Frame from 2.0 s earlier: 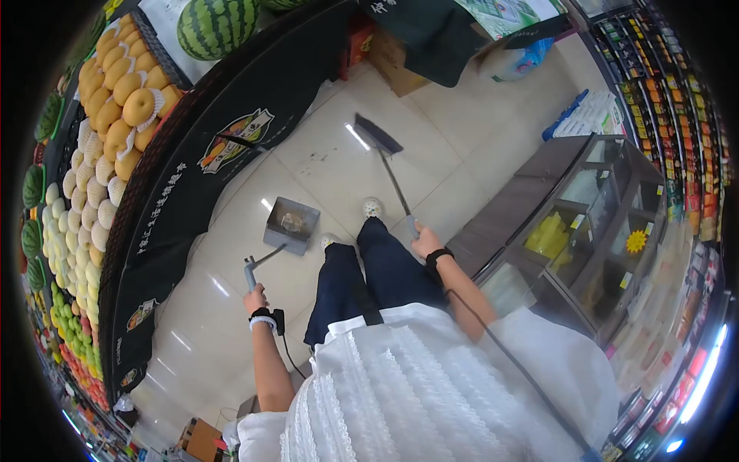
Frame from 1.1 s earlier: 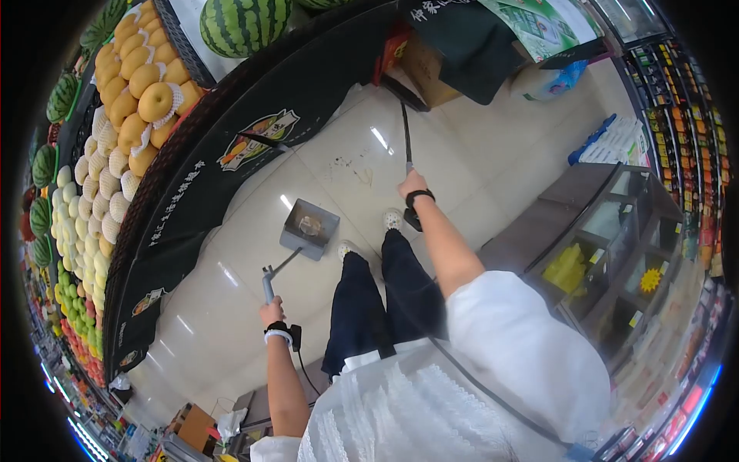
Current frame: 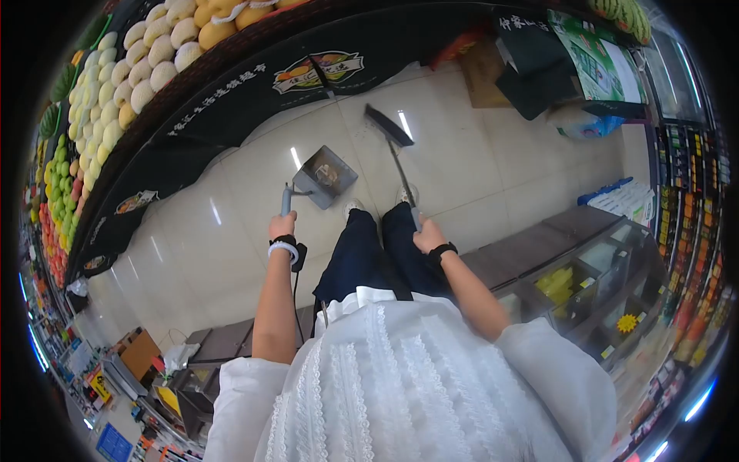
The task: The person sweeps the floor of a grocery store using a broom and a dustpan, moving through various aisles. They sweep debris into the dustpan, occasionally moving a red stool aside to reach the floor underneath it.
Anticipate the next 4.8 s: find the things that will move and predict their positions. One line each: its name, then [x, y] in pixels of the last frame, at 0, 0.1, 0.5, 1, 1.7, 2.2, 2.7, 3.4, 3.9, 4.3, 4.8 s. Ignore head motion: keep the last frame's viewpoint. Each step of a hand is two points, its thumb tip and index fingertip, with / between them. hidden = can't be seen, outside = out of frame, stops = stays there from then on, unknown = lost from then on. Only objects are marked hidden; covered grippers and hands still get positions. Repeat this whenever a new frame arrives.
gray long-handled broom: [393, 149] [373, 155] [347, 181] [354, 151] [431, 107] [377, 174] [482, 112] [422, 163] [466, 176] [357, 201] [326, 211]
gray long-handled dustpan: [323, 178] [320, 181] [314, 187] [310, 185] [320, 176] [326, 175] [341, 171] [344, 173] [327, 187] [295, 199] [284, 206]
left hand: [293, 215]/[290, 222] [293, 215]/[291, 222] [292, 216]/[289, 222] [292, 215]/[289, 220] [292, 216]/[290, 226] [293, 216]/[291, 223] [294, 216]/[292, 222] [294, 216]/[292, 224] [264, 241]/[260, 249] [256, 249]/[252, 254] [253, 244]/[251, 249]
right hand: [420, 233]/[423, 216] [413, 239]/[414, 221] [432, 252]/[430, 232] [417, 223]/[410, 206] [462, 179]/[463, 164] [446, 240]/[444, 220] [501, 189]/[504, 177] [486, 252]/[486, 239] [463, 245]/[469, 236] [374, 283]/[386, 269] [366, 305]/[375, 288]

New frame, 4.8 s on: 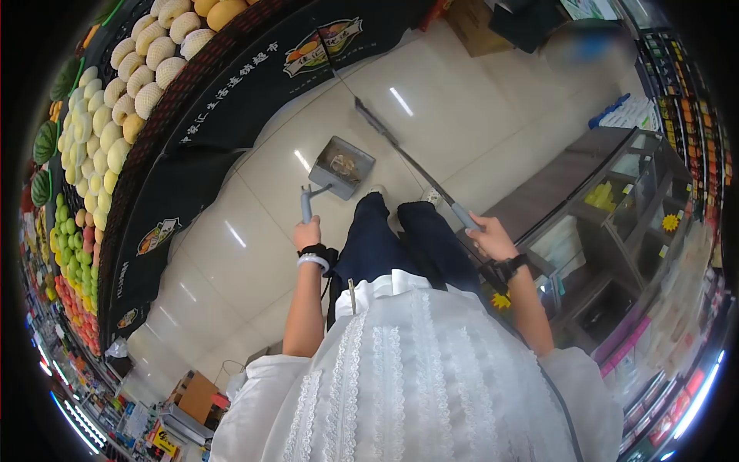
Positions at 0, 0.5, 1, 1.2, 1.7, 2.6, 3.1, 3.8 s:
gray long-handled broom: [400, 150] [380, 134] [390, 172] [420, 148] [384, 210] [314, 177] [278, 260] [284, 225]
gray long-handled dustpan: [341, 169] [324, 189] [320, 192] [320, 197] [309, 224] [273, 255] [270, 258] [270, 271]
left hand: [315, 218]/[312, 226] [300, 242]/[300, 251] [299, 245]/[297, 252] [289, 261]/[289, 268] [288, 280]/[285, 284] [269, 307]/[271, 312] [270, 305]/[272, 310] [277, 308]/[283, 312]
right hand: [470, 234]/[469, 217] [427, 208]/[425, 191] [488, 235]/[483, 217] [479, 224]/[480, 205] [439, 269]/[442, 251] [371, 237]/[368, 219] [367, 272]/[361, 254] [365, 231]/[351, 219]

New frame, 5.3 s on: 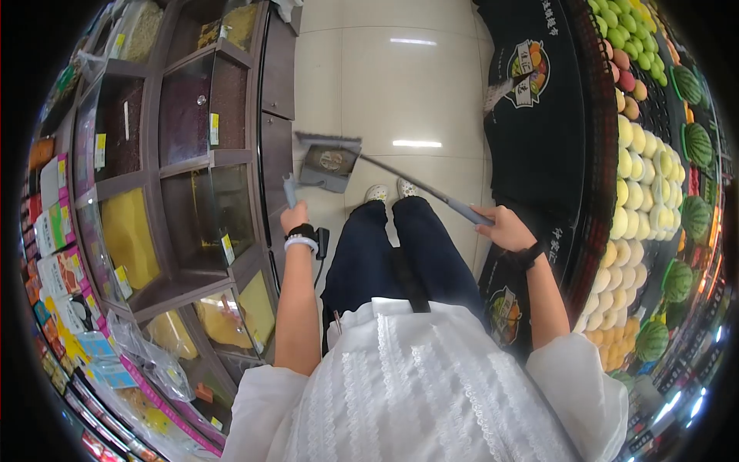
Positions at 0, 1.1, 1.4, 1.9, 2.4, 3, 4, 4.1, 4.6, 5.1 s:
gray long-handled broom: [382, 165] [342, 184] [361, 205] [409, 167] [389, 227] [440, 205] [491, 133] [480, 110] [476, 26] outside
gray long-handled dustpan: [327, 166] [342, 258] [334, 268] [336, 256] [336, 258] [342, 251] [399, 150] [391, 132] [353, 70] [360, 50]
left hand: [302, 203]/[303, 212] [335, 325]/[338, 334] [331, 331]/[333, 338] [326, 315]/[324, 320] [334, 305]/[331, 310] [329, 300]/[328, 305] [343, 212]/[343, 221] [340, 195]/[339, 205] [316, 124]/[315, 134] [324, 99]/[327, 113]
right hand: [478, 229]/[474, 209] [422, 235]/[410, 218] [467, 210]/[451, 202] [510, 216]/[502, 193] [446, 282]/[442, 262] [502, 273]/[502, 253] [488, 187]/[488, 187] [478, 161]/[478, 161] [480, 56]/[479, 59] outside

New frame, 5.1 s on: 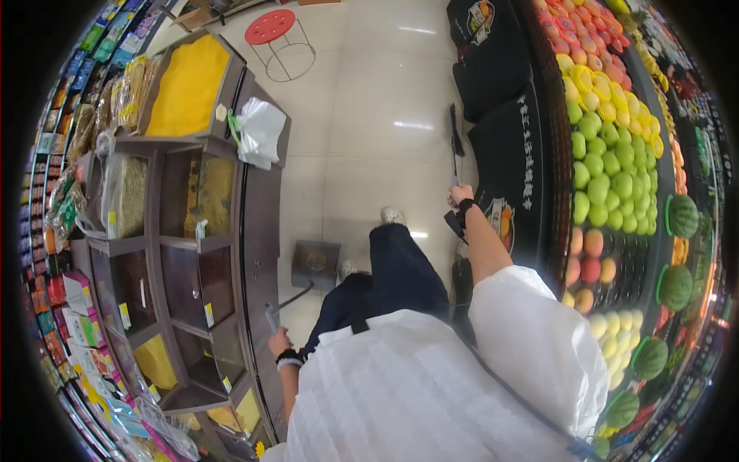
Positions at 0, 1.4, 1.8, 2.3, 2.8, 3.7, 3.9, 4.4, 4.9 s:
gray long-handled broom: [455, 152] [344, 89] [344, 182] [288, 191] [329, 195] [316, 165] [350, 165] [397, 120] [387, 133]
gray long-handled dustpan: [314, 266] [317, 239] [323, 274] [314, 290] [320, 289] [314, 271] [313, 265] [320, 251] [327, 246]
left hand: [283, 327]/[286, 335] [330, 346]/[335, 351] [331, 356]/[339, 360] [337, 370]/[343, 373] [342, 375]/[347, 379] [328, 362]/[334, 368] [320, 357]/[325, 363] [316, 337]/[320, 343] [322, 343]/[326, 349]
right hand: [449, 187]/[449, 188] [376, 127]/[374, 120] [440, 191]/[424, 181] [359, 192]/[347, 186] [421, 170]/[402, 168] [395, 183]/[382, 172] [445, 172]/[430, 162] [498, 154]/[487, 141] [432, 183]/[429, 172]

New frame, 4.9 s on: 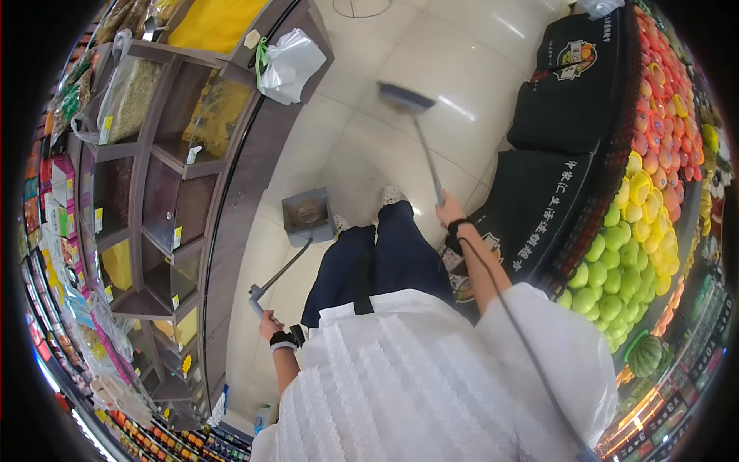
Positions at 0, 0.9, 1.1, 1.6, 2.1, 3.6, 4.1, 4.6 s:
gray long-handled broom: [419, 132] [283, 169] [267, 186] [340, 160] [351, 176] [367, 257] [363, 213] [440, 262]
gray long-handled dustpan: [308, 218] [286, 252] [291, 261] [304, 281] [295, 255] [275, 331] [284, 317] [323, 276]
left hand: [270, 310]/[271, 317] [281, 348]/[285, 354] [291, 361]/[297, 366] [295, 358]/[300, 363] [284, 353]/[287, 360] [294, 394]/[298, 395] [286, 382]/[288, 386] [282, 350]/[283, 354]
right hand: [438, 205]/[442, 191] [366, 185]/[349, 177] [330, 194]/[317, 188] [447, 182]/[431, 171] [466, 207]/[449, 192] [468, 287]/[454, 270] [426, 275]/[424, 257] [467, 343]/[473, 330]

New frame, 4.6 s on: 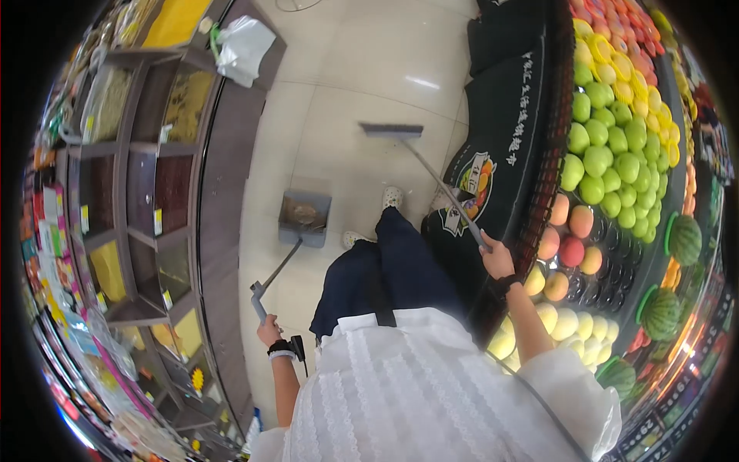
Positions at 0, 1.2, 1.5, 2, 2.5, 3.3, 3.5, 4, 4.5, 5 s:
gray long-handled broom: [419, 157] [404, 179] [396, 189] [314, 233] [394, 227] [382, 245] [376, 247] [291, 223] [308, 215] [385, 208]
gray long-handled dustpan: [304, 219] [309, 193] [298, 197] [291, 203] [291, 202] [293, 208] [290, 203] [275, 213] [276, 213] [287, 209]
left hand: [272, 316]/[274, 321] [261, 235]/[256, 236] [265, 237]/[261, 237] [259, 235]/[257, 235] [261, 234]/[258, 235] [258, 237]/[255, 238] [260, 237]/[258, 237] [257, 239]/[254, 237] [256, 239]/[255, 237] [249, 233]/[246, 235]
right hand: [482, 247]/[485, 231] [417, 271]/[426, 258] [383, 263]/[396, 251] [375, 311]/[376, 293] [388, 304]/[400, 291] [382, 326]/[390, 313] [358, 317]/[364, 309] [357, 329]/[361, 310] [354, 289]/[355, 278] [393, 302]/[408, 287]

